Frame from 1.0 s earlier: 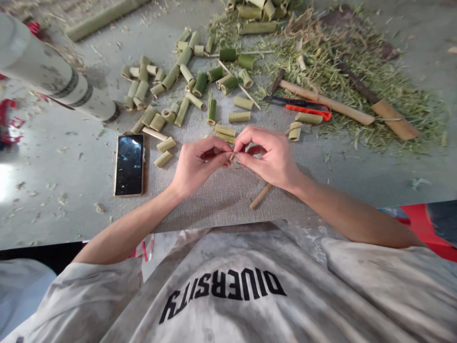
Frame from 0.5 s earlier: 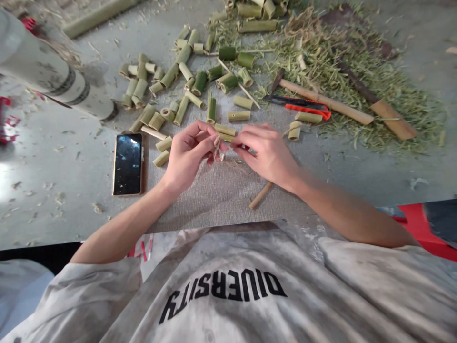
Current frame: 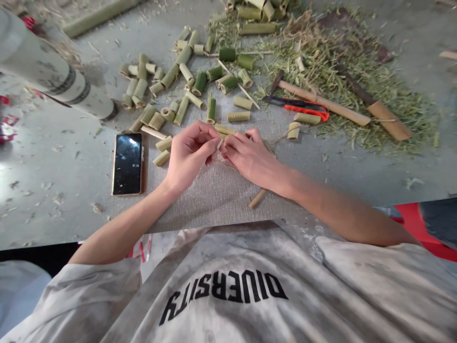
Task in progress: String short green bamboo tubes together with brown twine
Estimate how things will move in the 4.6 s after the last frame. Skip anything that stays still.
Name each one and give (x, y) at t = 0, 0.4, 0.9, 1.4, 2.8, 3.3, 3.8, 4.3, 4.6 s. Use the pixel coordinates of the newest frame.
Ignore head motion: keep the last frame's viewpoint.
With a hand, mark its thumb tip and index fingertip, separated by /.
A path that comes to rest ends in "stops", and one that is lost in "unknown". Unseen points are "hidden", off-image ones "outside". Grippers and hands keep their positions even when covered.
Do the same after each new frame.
brown twine with a small bamboo end piece: (221, 149) (225, 149) (226, 150) (228, 149) (220, 143) (229, 145) (230, 146) stops
left hand: (225, 139)/(215, 143) (221, 145)/(219, 144) (216, 151)/(223, 147) (223, 150)/(228, 147) (210, 125)/(206, 128) (219, 141)/(216, 141) (225, 147)/(224, 149) (226, 149)/(225, 151) (226, 149)/(223, 140)
right hand: (225, 153)/(223, 156) (231, 148)/(228, 146) (232, 148)/(227, 144) (233, 147)/(229, 143) (224, 157)/(235, 169) (223, 156)/(227, 154) (230, 145)/(229, 154) (231, 149)/(232, 155) (233, 150)/(235, 159)

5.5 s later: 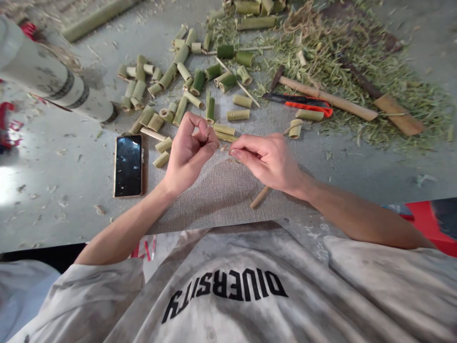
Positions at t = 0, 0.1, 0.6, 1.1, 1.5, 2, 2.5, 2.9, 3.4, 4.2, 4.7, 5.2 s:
brown twine with a small bamboo end piece: (226, 151) (226, 150) (228, 148) (228, 151) (226, 154) (227, 160) (232, 156) (232, 159) (233, 173) (233, 170) (233, 166) (230, 155)
left hand: (222, 143)/(204, 140) (224, 146)/(209, 142) (223, 152)/(223, 144) (220, 158)/(228, 144) (218, 160)/(228, 149) (230, 160)/(215, 151) (223, 160)/(225, 153) (230, 160)/(228, 160) (236, 173)/(229, 172) (235, 171)/(231, 172) (229, 169)/(231, 170) (222, 161)/(229, 153)
right hand: (230, 152)/(230, 160) (232, 151)/(229, 156) (239, 146)/(229, 151) (234, 152)/(228, 157) (234, 156)/(228, 162) (231, 161)/(233, 170) (234, 157)/(238, 166) (237, 158)/(237, 167) (229, 180)/(239, 183) (231, 169)/(246, 179) (232, 167)/(251, 175) (234, 154)/(233, 162)

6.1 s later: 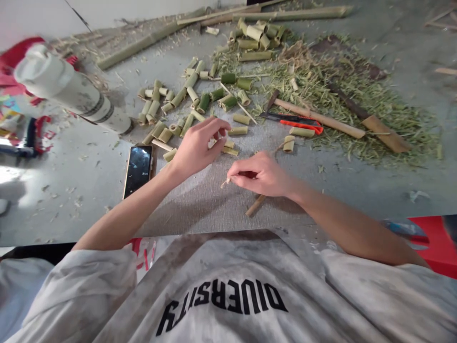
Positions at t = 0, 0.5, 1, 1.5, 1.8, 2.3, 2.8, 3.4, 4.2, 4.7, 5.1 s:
brown twine with a small bamboo end piece: (226, 181) (234, 174) (257, 169) (258, 169) (256, 169) (254, 172) (253, 171) (257, 170) stops
short pale green bamboo tube: (238, 131) (238, 131) (194, 132) (154, 115) (207, 131) (229, 118) stops
longer pale green bamboo tube: (187, 124) (187, 124) (187, 124) (187, 124) (187, 124) (187, 124) (187, 124) (193, 110) (211, 143) (210, 134) (191, 125)
left hand: (220, 138)/(230, 132) (227, 127)/(229, 125) (201, 143)/(203, 133) (175, 123)/(164, 106) (219, 142)/(211, 122) (170, 154)/(166, 153) (180, 138)/(180, 140) (189, 125)/(189, 134) (205, 149)/(206, 142) (195, 143)/(198, 146) (186, 137)/(190, 128)
right hand: (230, 177)/(230, 186) (237, 168)/(247, 178) (250, 150)/(263, 157) (252, 145)/(266, 154) (248, 145)/(265, 155) (246, 150)/(262, 159) (246, 150)/(261, 158) (246, 149)/(259, 159) (242, 152)/(252, 160) (242, 153)/(252, 160) (244, 154)/(256, 162)

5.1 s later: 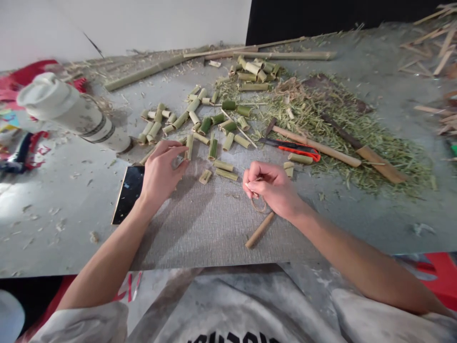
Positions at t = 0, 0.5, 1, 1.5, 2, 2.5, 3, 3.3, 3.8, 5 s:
brown twine with a small bamboo end piece: (257, 200) (262, 194) (262, 191) (271, 187) (272, 186) (315, 172) (276, 171) hidden hidden hidden
thin cream bamboo tube: (159, 166) (160, 165) (174, 154) (179, 150) (184, 155) (184, 161) (183, 165) stops
pale bamboo tube with a drilled hole: (226, 174) (226, 174) (226, 174) (226, 174) (226, 174) (226, 174) (226, 174) (226, 174) (226, 174) (217, 172)
slim green bamboo tube: hidden (261, 186) (261, 186) (261, 186) (261, 186) (261, 186) (261, 186) (260, 184) (238, 186) (250, 165)
left hand: (184, 158)/(189, 150) (154, 165)/(163, 164) (171, 150)/(176, 156) (187, 164)/(182, 158) (193, 166)/(187, 159) (181, 162)/(181, 152) (188, 164)/(188, 157) (199, 172)/(202, 167) (224, 198)/(222, 168) (214, 178)/(219, 159)
right hand: (243, 183)/(255, 191) (272, 166)/(283, 174) (269, 165)/(280, 173) (280, 157)/(291, 167) (287, 152)/(298, 164) outside/(448, 130) (271, 163)/(269, 163) (264, 183)/(267, 183) (234, 186)/(237, 177) (248, 169)/(253, 167)

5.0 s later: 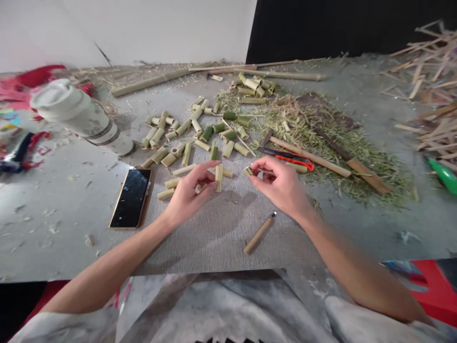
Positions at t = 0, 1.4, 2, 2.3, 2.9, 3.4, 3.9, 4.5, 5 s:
brown twine with a small bamboo end piece: hidden (239, 180) (231, 192) (227, 197) (229, 201) (234, 195) (231, 199) stops
pale bamboo tube with a drilled hole: (218, 177) (212, 182) (209, 193) (209, 195) (210, 198) (215, 193) (222, 203) stops
slim green bamboo tube: (250, 171) (228, 193) stops
left hand: (215, 183)/(220, 165) (216, 193)/(212, 174) (230, 195)/(228, 193) (230, 200)/(224, 201) (228, 195)/(224, 203) (219, 183)/(221, 181) (227, 192)/(226, 188) (228, 193)/(224, 189) (230, 193)/(224, 189)
right hand: (247, 176)/(252, 174) (243, 178)/(245, 181) (231, 191)/(235, 190) (229, 198)/(228, 195) (228, 201)/(232, 203) (235, 195)/(238, 199) (231, 201)/(234, 205) stops

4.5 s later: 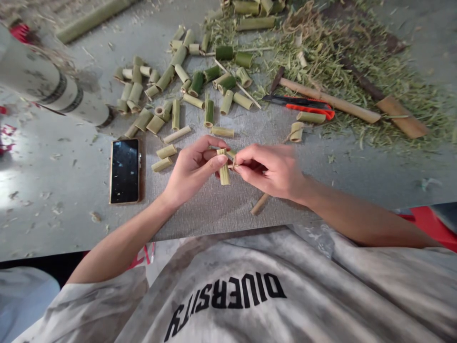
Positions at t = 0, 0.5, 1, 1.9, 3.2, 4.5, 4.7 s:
pale bamboo tube with a drilled hole: (224, 167) (223, 167) (219, 163) (209, 169) (207, 172) (214, 179) (212, 165)
left hand: (232, 153)/(227, 151) (234, 154)/(226, 152) (224, 151)/(223, 151) (233, 163)/(227, 175) (225, 165)/(225, 169) (216, 171)/(219, 179) (223, 165)/(223, 167)
right hand: (235, 165)/(238, 171) (236, 164)/(240, 172) (235, 160)/(239, 166) (239, 157)/(239, 162) (237, 159)/(239, 168) (246, 152)/(245, 160) (242, 155)/(243, 162)

